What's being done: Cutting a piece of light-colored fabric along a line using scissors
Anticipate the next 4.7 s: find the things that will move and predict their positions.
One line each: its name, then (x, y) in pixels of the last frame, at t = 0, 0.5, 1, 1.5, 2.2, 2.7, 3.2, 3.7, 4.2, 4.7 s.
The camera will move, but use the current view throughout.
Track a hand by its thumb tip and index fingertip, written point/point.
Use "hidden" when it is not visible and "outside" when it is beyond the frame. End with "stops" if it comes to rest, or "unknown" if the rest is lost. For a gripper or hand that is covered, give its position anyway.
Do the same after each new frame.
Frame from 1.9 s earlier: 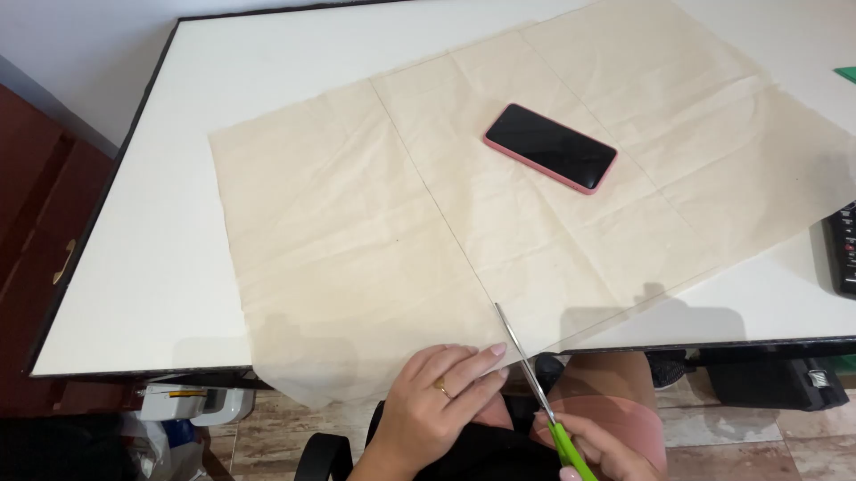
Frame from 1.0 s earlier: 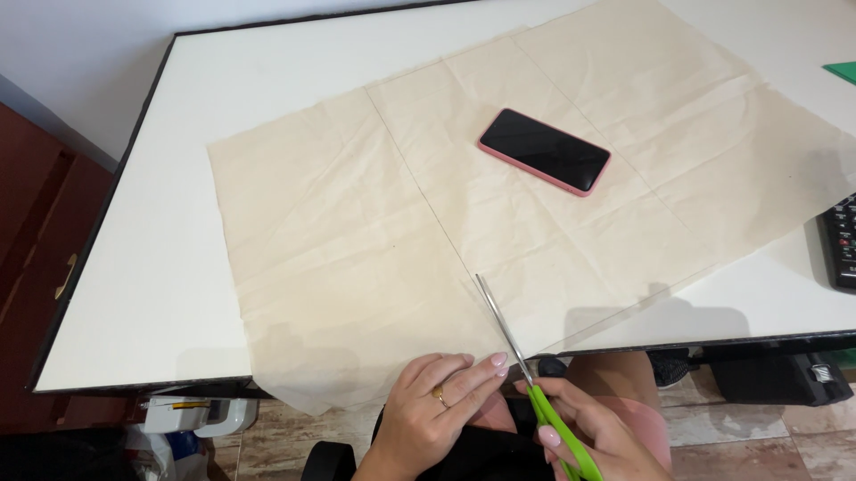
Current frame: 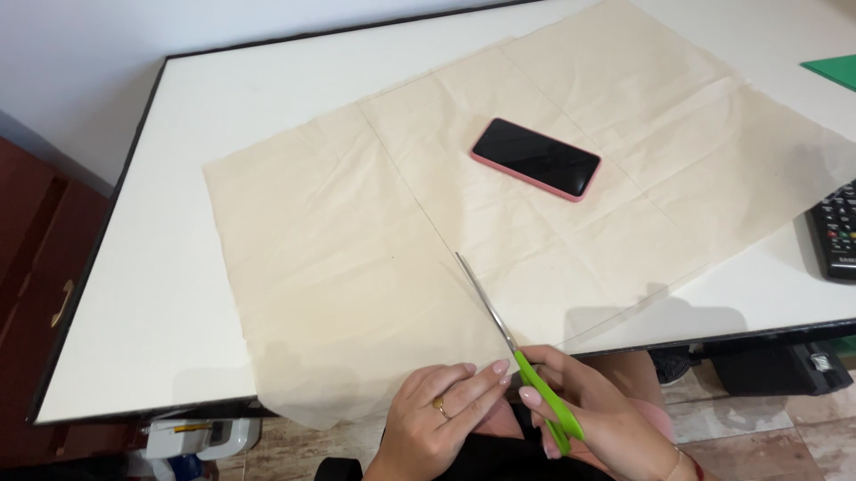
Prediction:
green-handled scissors: (518, 355) (514, 351) (499, 318) (486, 301) (473, 287) (465, 277) (459, 262) (454, 246) (455, 249) (446, 234)
narrow cream fabric panel: (334, 267) (331, 264) (328, 268) (324, 271) (322, 276) (323, 277) (325, 273) (331, 270) (338, 272) (343, 282)
left hand: (488, 392)/(504, 376) (486, 386)/(504, 374) (486, 389)/(500, 377) (483, 400)/(496, 377) (470, 403)/(492, 387) (474, 403)/(498, 388) (474, 401)/(498, 386) (484, 401)/(498, 387) (451, 375)/(453, 334) (348, 293)/(309, 250)
right hand: (518, 390)/(501, 363) (517, 383)/(500, 362) (499, 347)/(484, 338) (484, 327)/(479, 329) (471, 314)/(465, 307) (461, 300)/(455, 298) (454, 281)/(448, 282) (450, 264)/(448, 267) (450, 271)/(446, 268) (445, 246)/(447, 250)

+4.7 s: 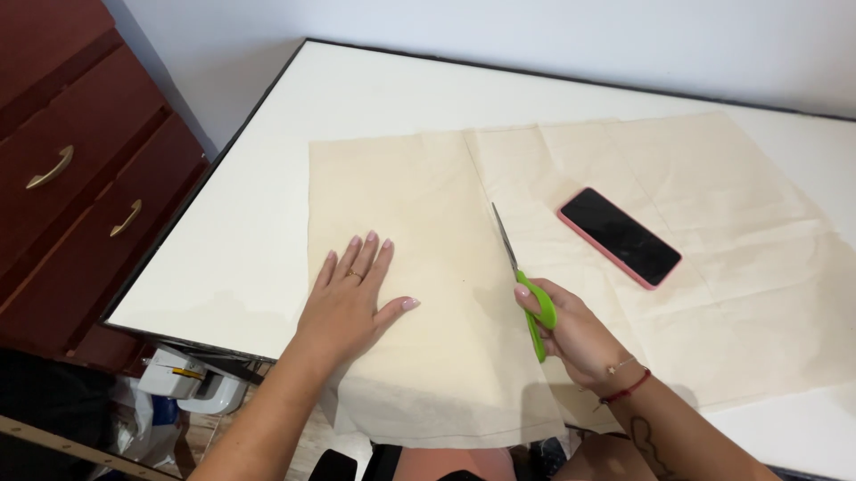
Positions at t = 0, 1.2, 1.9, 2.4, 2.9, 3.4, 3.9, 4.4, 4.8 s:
green-handled scissors: (520, 275) (507, 238) (510, 240) (499, 215) (499, 221) (491, 193) (490, 196) (484, 180) (482, 170)
right hand: (520, 286)/(513, 290) (504, 246)/(501, 258) (505, 252)/(505, 257) (492, 220)/(521, 245) (490, 226)/(485, 239) (481, 190)/(508, 216) (481, 199)/(488, 221) (474, 178)/(502, 203) (475, 167)/(502, 194)

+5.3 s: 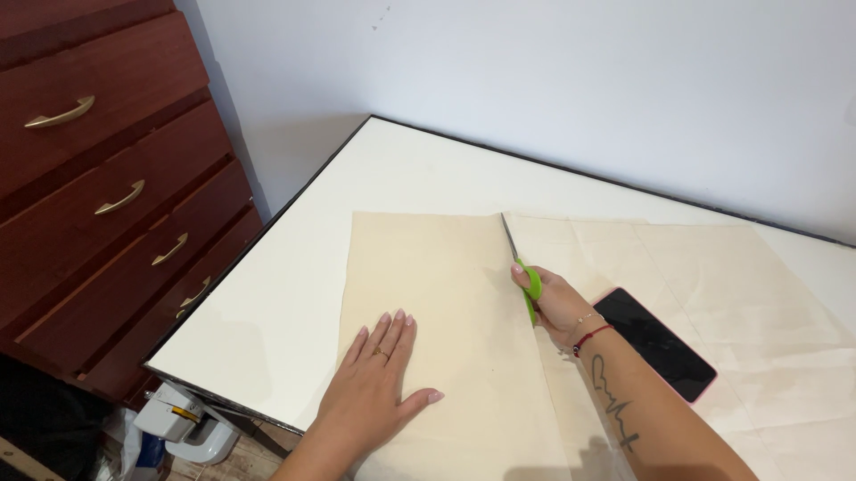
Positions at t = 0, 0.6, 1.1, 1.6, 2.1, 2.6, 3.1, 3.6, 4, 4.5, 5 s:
green-handled scissors: (520, 265) (510, 242) (512, 248) (510, 245) (508, 238) (656, 308) (655, 318) (754, 304) outside (800, 326) (600, 337)
smartphone in pink case: (657, 345) (657, 345) (657, 345) (657, 345) (657, 345) (638, 341) (652, 327) (732, 310) outside (772, 320) (590, 349)
narrow cream fabric panel: (444, 367) (442, 364) (441, 364) (440, 364) (439, 364) (399, 328) (355, 303) (428, 276) (615, 348) (623, 355) (670, 367)
left hand: (439, 390)/(410, 320) (436, 394)/(408, 323) (437, 394)/(408, 323) (437, 396)/(408, 323) (437, 396)/(410, 325) (368, 318)/(384, 274) (488, 252)/(459, 221) (552, 220)/(554, 213) (785, 375)/(784, 367) (516, 427)/(518, 394) (491, 451)/(500, 446)
right hand: (511, 265)/(524, 289) (504, 240)/(523, 265) (506, 243)/(525, 271) (504, 242)/(523, 269) (500, 239)/(512, 264) (634, 340)/(657, 300) (634, 347)/(661, 313) (711, 321)/(763, 299) outside (743, 340)/(805, 288) (581, 386)/(600, 316)

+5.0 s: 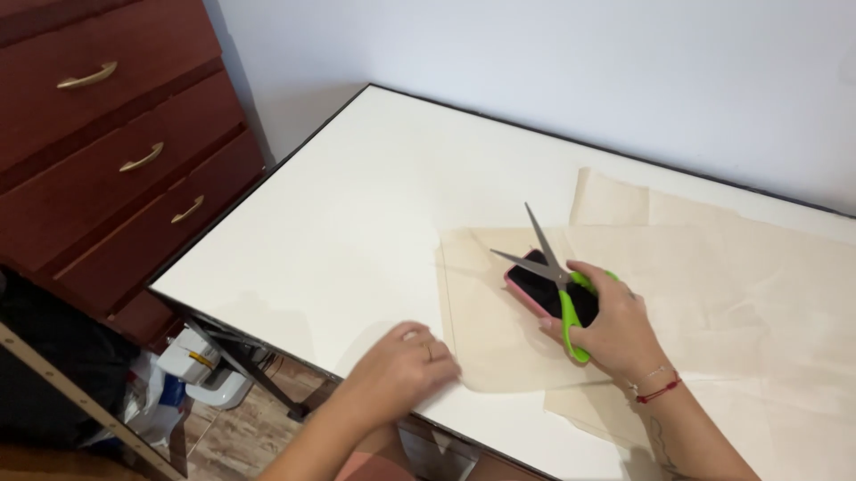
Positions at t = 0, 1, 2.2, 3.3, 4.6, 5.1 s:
green-handled scissors: (564, 283) outside outside outside (490, 449) (488, 425)
smartphone in pink case: (551, 293) (563, 318) stops
narrow cream fabric panel: (622, 307) (605, 323) (597, 328) (600, 324) stops
left hand: (452, 379)/(460, 374) (469, 429)/(476, 433) (463, 444)/(469, 440) (467, 441)/(469, 438) (462, 445)/(470, 446) (457, 448)/(467, 446)
right hand: (541, 326)/(568, 266) outside outside outside outside/(472, 476) (487, 453)/(476, 455)

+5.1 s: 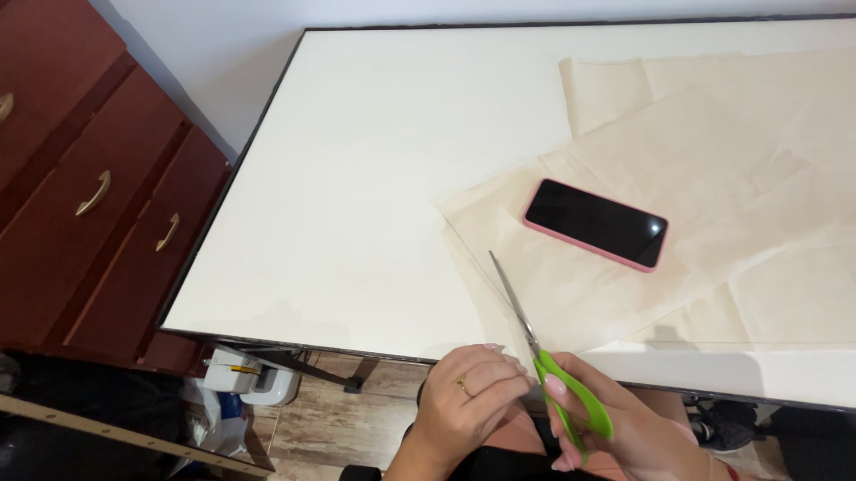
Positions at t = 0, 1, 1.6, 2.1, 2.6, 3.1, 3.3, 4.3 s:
green-handled scissors: (539, 353) (522, 318) (513, 309) (513, 313) (499, 279) (493, 286) (491, 286) (471, 263)
thin cream fabric strip: (504, 334) (498, 326) (493, 324) (495, 325) (489, 321) (485, 326) (485, 326) (475, 320)
left hand: (520, 389)/(528, 383) (524, 387)/(530, 382) (513, 393)/(525, 386) (507, 401)/(526, 394) (507, 399)/(516, 394) (497, 407)/(513, 401) stops
right hand: (547, 381)/(535, 385) (521, 344)/(518, 360) (514, 333)/(514, 348) (514, 340)/(502, 348) (497, 294)/(494, 314) (491, 306)/(489, 319) (490, 309)/(489, 320) (468, 275)/(472, 296)

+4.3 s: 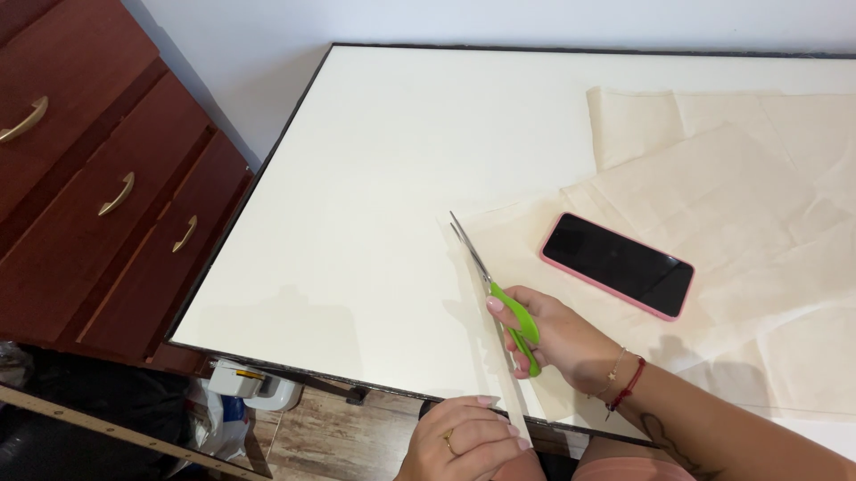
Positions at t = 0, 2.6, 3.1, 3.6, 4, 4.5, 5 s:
green-handled scissors: (491, 286) (748, 256) stops
smartphone in pink case: (617, 266) (617, 266) (617, 266) (617, 266) (617, 266) (609, 243) (641, 232)
narrow cream fabric panel: (659, 261) (659, 261) (659, 261) (659, 261) (659, 261) (631, 249) (593, 252)
thin cream fabric strip: (494, 347) hidden outside hidden hidden hidden hidden

